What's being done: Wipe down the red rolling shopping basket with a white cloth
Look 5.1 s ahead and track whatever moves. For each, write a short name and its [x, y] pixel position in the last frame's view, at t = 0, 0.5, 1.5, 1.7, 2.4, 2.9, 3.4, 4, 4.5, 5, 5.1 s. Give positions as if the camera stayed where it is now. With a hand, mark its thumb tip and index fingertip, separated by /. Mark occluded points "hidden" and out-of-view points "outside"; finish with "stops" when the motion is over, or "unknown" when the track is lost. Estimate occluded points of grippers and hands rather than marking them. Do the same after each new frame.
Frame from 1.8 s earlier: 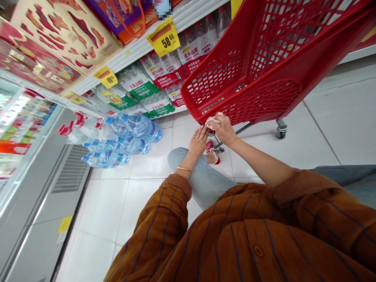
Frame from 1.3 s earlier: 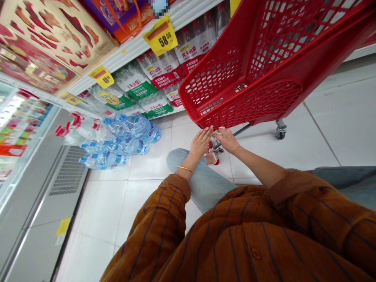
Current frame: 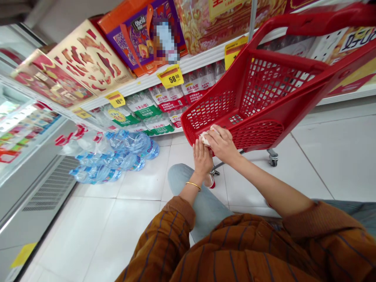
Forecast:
red rolling shopping basket: [241, 106] [242, 107] [239, 106] [238, 105] [242, 109] [243, 113] [241, 112] [241, 112] [244, 115] [240, 114] [239, 114]
white cloth: [205, 139] [221, 133] [233, 127] [237, 126] [243, 128] [238, 133] [234, 131] [242, 129] [253, 125] [243, 122] [242, 123]
left hand: [209, 151]/[205, 140] [215, 149]/[205, 139] [235, 137]/[228, 126] [233, 136]/[228, 126] [230, 139]/[225, 132] [225, 142]/[222, 135] [230, 136]/[231, 130] [236, 135]/[232, 129] [233, 135]/[229, 130] [243, 132]/[246, 124] [242, 133]/[245, 125]
right hand: [208, 143]/[203, 136] [223, 136]/[218, 131] [237, 130]/[230, 126] [240, 127]/[235, 124] [246, 129]/[238, 123] [240, 137]/[235, 131] [238, 134]/[230, 130] [247, 130]/[240, 128] [258, 125]/[253, 122] [247, 130]/[241, 123] [247, 132]/[240, 123]

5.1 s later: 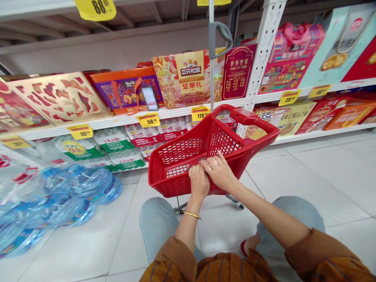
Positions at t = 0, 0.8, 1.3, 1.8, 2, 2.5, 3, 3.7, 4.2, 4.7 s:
red rolling shopping basket: [201, 155] [203, 157] [202, 158] [202, 158] [202, 158] [200, 158] [198, 158] [196, 160] stops
white cloth: [203, 162] [221, 163] [215, 164] [209, 166] [215, 164] [217, 162] [214, 164] [228, 162] [212, 167] [228, 165]
left hand: [204, 169]/[206, 164] [206, 170]/[205, 165] [207, 170]/[207, 164] [205, 170]/[205, 166] [205, 170]/[205, 167] [205, 169]/[206, 164] [214, 169]/[215, 168] [214, 168]/[214, 167] [208, 168]/[210, 168] [207, 168]/[208, 168]
right hand: [207, 169]/[202, 162] [225, 164]/[218, 161] [217, 167]/[212, 161] [213, 169]/[208, 164] [220, 167]/[214, 162] [221, 165]/[216, 159] [217, 168]/[212, 162] [234, 166]/[227, 160] [216, 171]/[210, 165] [235, 167]/[226, 162]

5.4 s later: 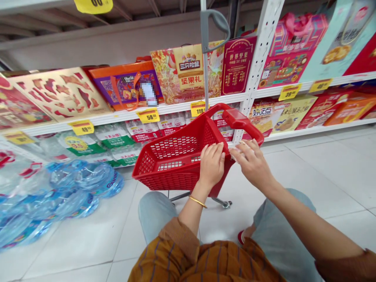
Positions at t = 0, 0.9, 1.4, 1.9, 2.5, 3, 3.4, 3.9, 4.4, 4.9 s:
red rolling shopping basket: [193, 155] [195, 151] [194, 150] [189, 147] stops
white cloth: [233, 150] [219, 167] [216, 169] [212, 161] [211, 167] [208, 167] [207, 173] [208, 170] [205, 173] [206, 175]
left hand: [222, 155]/[222, 145] [219, 156]/[227, 143] [215, 156]/[222, 143] [211, 152]/[216, 138] [207, 164]/[220, 163] [209, 162]/[214, 161] [210, 163]/[215, 161] [213, 164]/[215, 161] [212, 166]/[212, 164] [210, 171]/[212, 168]
right hand: [237, 157]/[229, 150] [216, 173]/[219, 166] [214, 173]/[217, 166] [210, 164]/[216, 154] [207, 168]/[215, 159] [207, 170]/[213, 161] [206, 175]/[211, 166] [205, 169]/[214, 161] [204, 174]/[210, 167] [204, 176]/[209, 168]

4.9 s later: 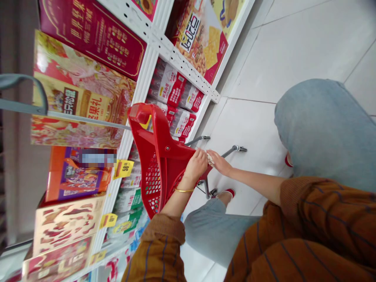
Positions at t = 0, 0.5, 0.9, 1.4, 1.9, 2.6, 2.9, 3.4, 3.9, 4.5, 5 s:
red rolling shopping basket: [164, 163] [165, 163] [165, 163] [165, 165] [160, 172] [155, 181] [154, 184] [152, 187] [151, 197] [149, 203] [141, 210]
white cloth: [210, 159] [212, 160] [217, 159] [207, 157] [190, 150] [164, 146] [164, 140] [163, 128] [170, 131] [172, 155] [159, 181]
left hand: [205, 160]/[206, 153] [207, 158]/[207, 153] [207, 159]/[206, 153] [201, 158]/[202, 151] [181, 159]/[183, 145] [169, 155]/[157, 139] [169, 150]/[160, 137] [170, 146]/[161, 140] [169, 157]/[166, 150] [170, 172]/[166, 166] [161, 185]/[156, 176]
right hand: [209, 161]/[205, 151] [211, 161]/[207, 153] [218, 162]/[212, 154] [205, 160]/[199, 151] [190, 153]/[179, 144] [169, 149]/[157, 135] [166, 144]/[155, 129] [164, 131]/[151, 113] [169, 134]/[154, 115] [175, 155]/[155, 141] [169, 177]/[140, 186]

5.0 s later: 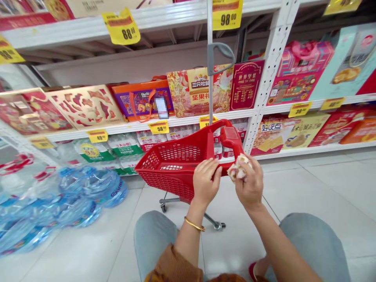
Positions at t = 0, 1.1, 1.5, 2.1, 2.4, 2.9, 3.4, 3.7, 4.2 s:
red rolling shopping basket: [188, 164] [185, 162] [185, 163] [182, 167] [181, 167] [180, 171] [182, 171] [183, 170] [184, 169]
white cloth: [239, 168] [235, 158] [235, 159] [232, 167] [233, 164] [232, 154] [234, 174] [234, 173] [231, 165]
left hand: [221, 169]/[223, 162] [226, 168]/[225, 164] [225, 169]/[223, 165] [228, 171]/[232, 167] [229, 171]/[232, 169] [232, 173]/[232, 171] [229, 178]/[231, 178] stops
right hand: [236, 171]/[239, 160] [239, 155]/[231, 153] [236, 156]/[231, 151] [231, 166]/[227, 163] [231, 163]/[227, 163] [233, 152]/[229, 151] [231, 173]/[226, 169] [230, 173]/[226, 171] [230, 164]/[227, 164]

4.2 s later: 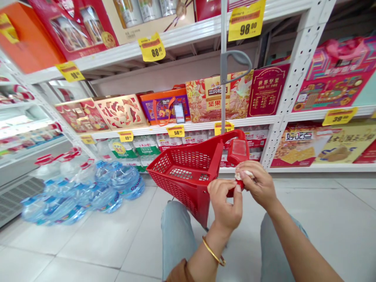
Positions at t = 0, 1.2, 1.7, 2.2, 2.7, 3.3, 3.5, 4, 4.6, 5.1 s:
red rolling shopping basket: [194, 172] [193, 172] [194, 170] [197, 171] stops
white cloth: [242, 175] [240, 175] [239, 171] [236, 177] [231, 183] [227, 185] [234, 178] [238, 171] [226, 189] [236, 169]
left hand: [237, 187]/[239, 188] [233, 188]/[234, 189] [228, 189]/[230, 190] [222, 193]/[223, 195] [216, 194]/[220, 193] [222, 195]/[227, 189] [222, 195]/[226, 190] [222, 194]/[226, 191] [221, 195]/[224, 193] [219, 195]/[223, 193]
right hand: [241, 173]/[237, 173] [240, 175]/[235, 173] [240, 169]/[234, 168] [235, 176]/[231, 174] [228, 183]/[226, 177] [227, 186]/[223, 180] [232, 180]/[228, 174] [237, 172]/[233, 165] [224, 191]/[220, 184] [235, 171]/[232, 165]

